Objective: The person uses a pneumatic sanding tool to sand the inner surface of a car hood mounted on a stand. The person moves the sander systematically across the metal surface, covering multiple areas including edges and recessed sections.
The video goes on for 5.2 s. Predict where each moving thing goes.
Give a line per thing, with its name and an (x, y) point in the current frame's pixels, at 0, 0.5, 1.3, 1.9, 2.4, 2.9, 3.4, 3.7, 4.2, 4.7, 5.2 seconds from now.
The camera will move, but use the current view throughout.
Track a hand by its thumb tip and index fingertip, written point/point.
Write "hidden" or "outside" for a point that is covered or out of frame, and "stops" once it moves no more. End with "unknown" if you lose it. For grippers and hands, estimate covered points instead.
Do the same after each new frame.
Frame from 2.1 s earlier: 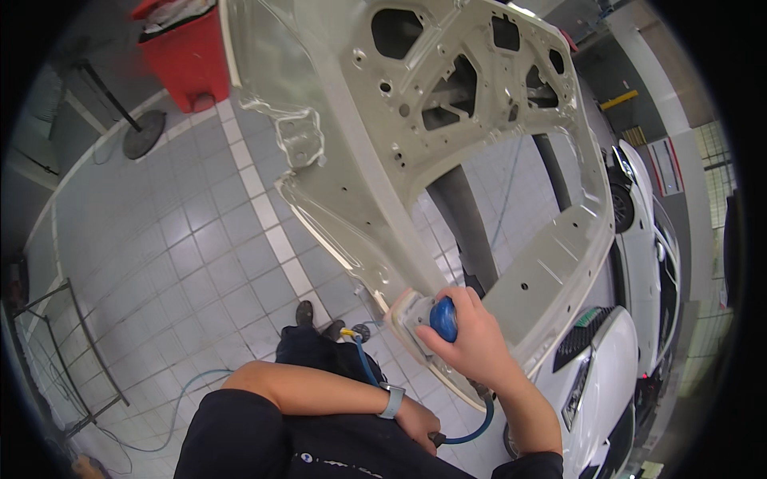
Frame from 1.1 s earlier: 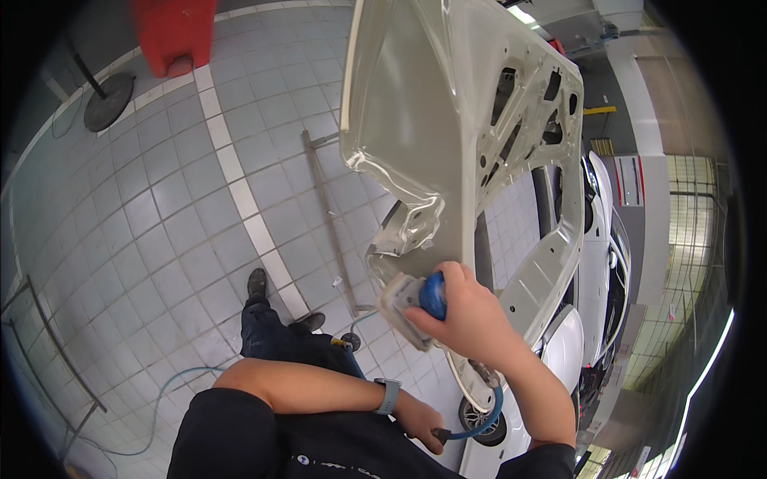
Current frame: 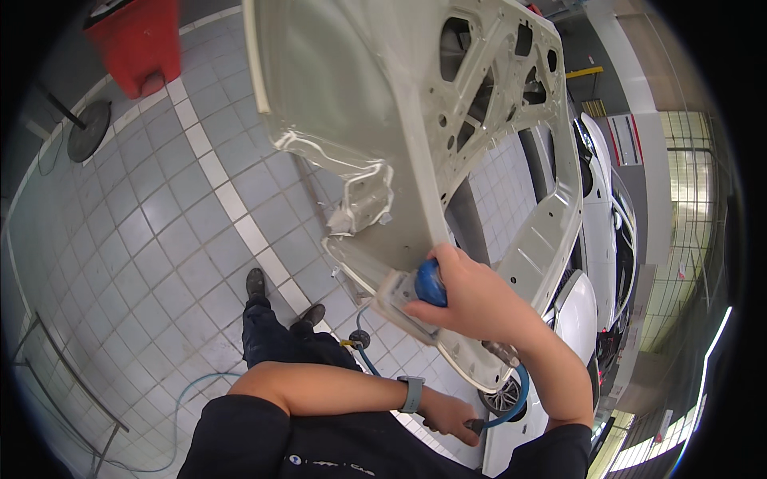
blue and grey pneumatic sander: (416, 293) (466, 343) (453, 322) (414, 291) (395, 275) (415, 306) (338, 274) (380, 308) (377, 305) (447, 361) (489, 394)
blue air hose: (478, 425) (461, 452) (460, 438) (479, 431) (464, 438) (444, 457) (413, 448) (393, 452) (382, 446) (358, 449) (374, 417)
left hand: (474, 443)/(453, 435) (456, 470)/(438, 459) (456, 453)/(437, 444) (476, 448)/(452, 437) (465, 456)/(436, 444) (435, 473)/(412, 458) (403, 468)/(390, 454) (379, 468)/(381, 451) (375, 461)/(383, 441) (350, 462)/(338, 434) (376, 426)/(366, 403)
right hand: (412, 310)/(435, 263) (460, 354)/(478, 320) (449, 338)/(472, 301) (419, 320)/(428, 277) (404, 312)/(405, 269) (414, 340)/(433, 297) (333, 299)/(337, 271) (364, 333)/(371, 305) (357, 327)/(366, 299) (431, 372)/(462, 358) (485, 392)/(500, 394)

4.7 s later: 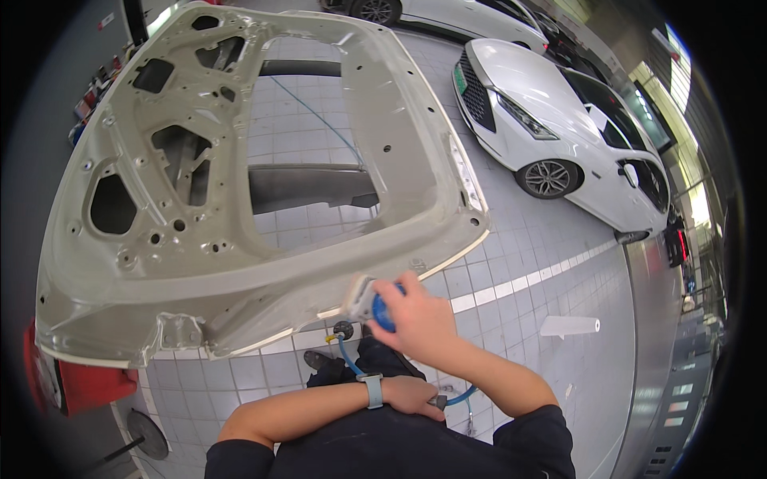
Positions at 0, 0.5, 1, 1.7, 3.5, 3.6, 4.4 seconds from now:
blue and grey pneumatic sander: (373, 303) (487, 241) (470, 254) (434, 299) (148, 379) (149, 379) (72, 358)
blue air hose: (443, 401) (440, 359) (458, 344) (422, 352) hidden hidden (197, 441)
left hand: (443, 420)/(421, 405) (445, 366)/(425, 356) (455, 341)/(447, 336) (441, 351)/(438, 330) (168, 381)/(131, 391) (171, 380)/(134, 389) (94, 375)/(63, 360)
right hand: (376, 322)/(380, 286) (480, 245)/(497, 226) (462, 268)/(479, 247) (432, 308)/(442, 281) (276, 406)/(252, 390) (275, 409)/(255, 394) (204, 442)/(217, 432)

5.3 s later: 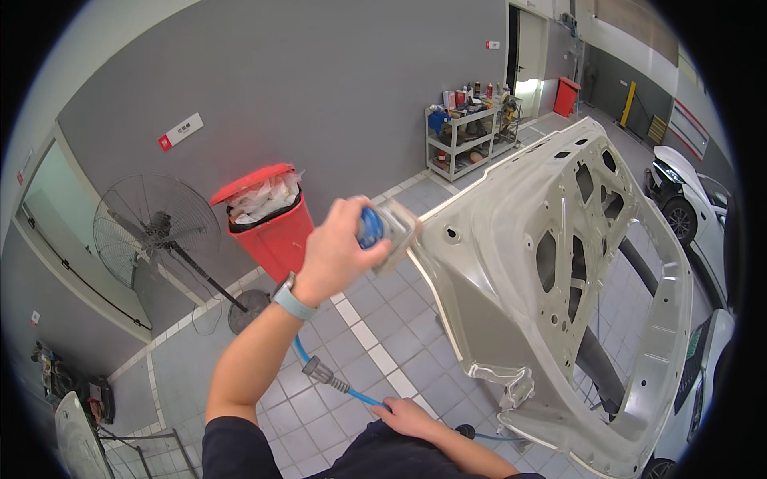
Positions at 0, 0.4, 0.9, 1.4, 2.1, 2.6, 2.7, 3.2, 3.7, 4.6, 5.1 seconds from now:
blue and grey pneumatic sander: (382, 231) (358, 222) (426, 204) (420, 207) (431, 219) (468, 189) (459, 190) (444, 202) (459, 253) (453, 226) (495, 283)
blue air hose: (342, 386) (336, 388) (324, 292) (333, 246) (306, 192) (310, 205) (305, 209) (288, 230) (301, 217) (312, 199) (348, 192)
left hand: (384, 243)/(368, 209) (362, 223)/(354, 206) (423, 207)/(435, 193) (408, 211)/(437, 196) (418, 221)/(455, 213) (466, 193)/(485, 176) (454, 197)/(476, 181) (439, 205)/(462, 182) (449, 253)/(483, 240) (444, 230)/(475, 223) (493, 291)/(517, 281)
right hand: (372, 409)/(386, 414) (374, 409)/(388, 413) (341, 327)/(354, 338) (343, 280)/(356, 296) (318, 241)/(333, 252) (312, 256)/(323, 268) (313, 259)/(325, 272) (305, 277)/(319, 290) (306, 272)/(318, 283) (315, 255)/(328, 267) (334, 244)/(343, 258)

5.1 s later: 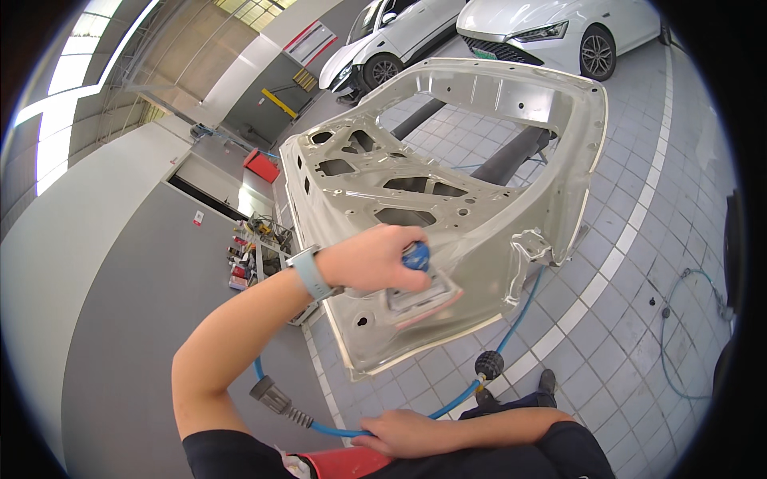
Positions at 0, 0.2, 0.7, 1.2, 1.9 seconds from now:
blue and grey pneumatic sander: (418, 281) (423, 280) (334, 302) (372, 303) (434, 272)
blue air hose: (300, 418) (302, 414) (284, 410) (289, 388) (302, 381)
left hand: (426, 284)/(419, 256) (428, 285)/(420, 255) (337, 307)/(341, 281) (372, 310)/(380, 280) (431, 278)/(432, 246)
right hand: (354, 444)/(372, 436) (354, 442)/(374, 435) (333, 431)/(353, 424) (329, 419)/(350, 415) (338, 419)/(361, 418)

